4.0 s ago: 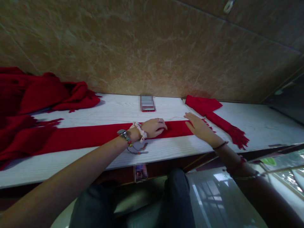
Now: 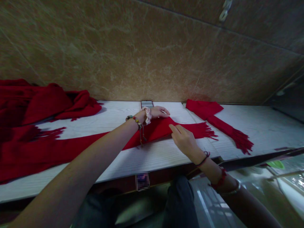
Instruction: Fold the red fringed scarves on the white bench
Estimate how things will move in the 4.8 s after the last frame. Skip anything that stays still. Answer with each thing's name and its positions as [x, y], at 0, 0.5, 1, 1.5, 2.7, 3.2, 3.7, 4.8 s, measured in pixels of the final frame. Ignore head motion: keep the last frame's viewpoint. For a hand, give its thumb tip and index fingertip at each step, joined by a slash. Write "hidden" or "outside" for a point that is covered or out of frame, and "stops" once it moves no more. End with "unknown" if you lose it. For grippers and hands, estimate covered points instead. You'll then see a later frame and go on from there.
long red fringed scarf: [93, 142] [123, 140] [129, 138] [126, 140] [127, 141] [127, 142] [127, 143] [114, 148]
left hand: [171, 118]/[169, 118] [208, 109]/[206, 109] [202, 123]/[201, 120] [197, 141]/[199, 124] [199, 141]/[194, 127] [194, 136]/[187, 125] [189, 139]/[190, 127] [44, 142]/[46, 135]
right hand: [173, 132]/[168, 127] [211, 131]/[204, 122] [210, 135]/[202, 128] [209, 134]/[200, 127] [198, 121]/[194, 117] [205, 123]/[203, 116] [200, 125]/[198, 119] [124, 149]/[116, 141]

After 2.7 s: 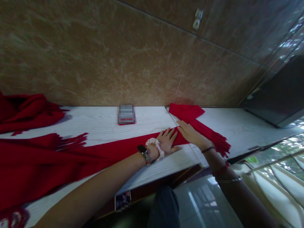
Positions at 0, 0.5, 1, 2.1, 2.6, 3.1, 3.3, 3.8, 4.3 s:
long red fringed scarf: [97, 157] [99, 158] [99, 158] [75, 169] [69, 171] [70, 168] [68, 170] [70, 169] [63, 170]
left hand: [181, 148]/[177, 133] [176, 144]/[170, 131] [172, 148]/[173, 134] outside unknown
right hand: [181, 128]/[176, 123] [188, 128]/[186, 121] [183, 131]/[181, 124] [87, 170]/[79, 159] [90, 168]/[87, 153] [94, 166]/[88, 154] [94, 164]/[90, 153] stops

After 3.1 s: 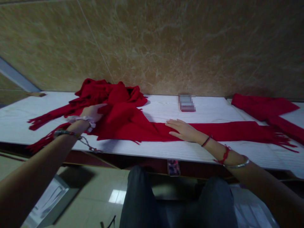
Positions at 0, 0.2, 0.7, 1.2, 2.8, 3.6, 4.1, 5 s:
long red fringed scarf: [154, 132] [154, 132] [153, 133] [152, 131] [150, 133] [156, 133] [156, 133] [167, 129]
left hand: [108, 110]/[105, 105] [91, 108]/[89, 97] [107, 121]/[107, 113] [126, 120]/[134, 119] unknown
right hand: [169, 134]/[164, 126] [169, 133]/[165, 125] [170, 132]/[165, 125] [171, 133]/[166, 126] [180, 135]/[168, 133] [180, 137]/[169, 136] [180, 141]/[169, 139] [178, 133]/[173, 124]

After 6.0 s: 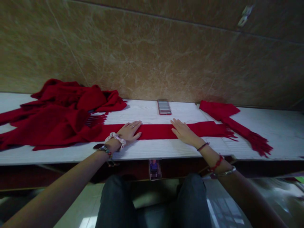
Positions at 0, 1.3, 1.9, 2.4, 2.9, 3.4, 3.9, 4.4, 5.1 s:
long red fringed scarf: [148, 132] [134, 128] [126, 130] [125, 131] [125, 131] [124, 130] [126, 130] [126, 132] [123, 132]
left hand: [140, 133]/[141, 124] [157, 138]/[162, 132] [162, 134]/[164, 135] [161, 137]/[164, 138] [160, 138]/[164, 140] [160, 140]/[161, 141] [168, 133]/[171, 127] unknown
right hand: [174, 130]/[171, 123] [183, 137]/[175, 132] [193, 134]/[186, 131] [197, 138]/[188, 133] [198, 137]/[188, 134] [197, 140]/[187, 138] [180, 131]/[177, 124] [206, 130]/[203, 124] [189, 132]/[186, 124]

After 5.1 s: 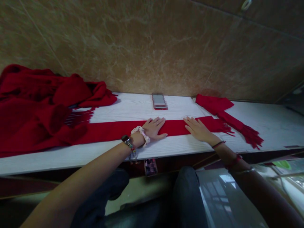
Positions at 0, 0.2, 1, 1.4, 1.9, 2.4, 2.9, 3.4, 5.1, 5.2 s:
long red fringed scarf: [114, 130] [114, 130] [116, 129] [120, 127] [117, 130] [107, 128] [102, 128] stops
right hand: [186, 127]/[183, 119] [200, 124]/[198, 118] [205, 128]/[203, 121] [215, 128]/[209, 121] [175, 129]/[172, 121] [177, 130]/[173, 122] [148, 130]/[146, 120] [180, 125]/[177, 118] [171, 130]/[168, 131] [173, 126]/[169, 126]

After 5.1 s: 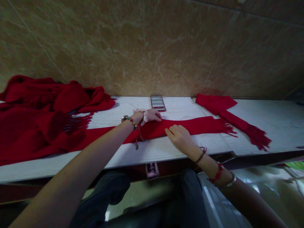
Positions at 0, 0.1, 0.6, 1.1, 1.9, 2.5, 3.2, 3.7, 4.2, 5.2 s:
long red fringed scarf: [102, 134] [100, 134] [119, 123] [129, 131] [128, 131] [120, 131] [125, 129] [123, 129] [124, 128] [120, 129]
left hand: [160, 121]/[160, 121] [162, 117]/[163, 118] [204, 97]/[202, 98] [214, 122]/[208, 110] [201, 129]/[207, 117] [195, 119]/[207, 118] [192, 127]/[206, 120] [199, 128]/[205, 119] [202, 128]/[206, 121] [200, 130]/[205, 122]
right hand: [169, 132]/[167, 133] [171, 129]/[167, 128] [219, 112]/[212, 105] [222, 122]/[215, 119] [225, 125]/[219, 121] [225, 124]/[219, 119] [218, 117]/[212, 115] [213, 113]/[213, 107] [208, 110]/[204, 110] [210, 116]/[207, 108]

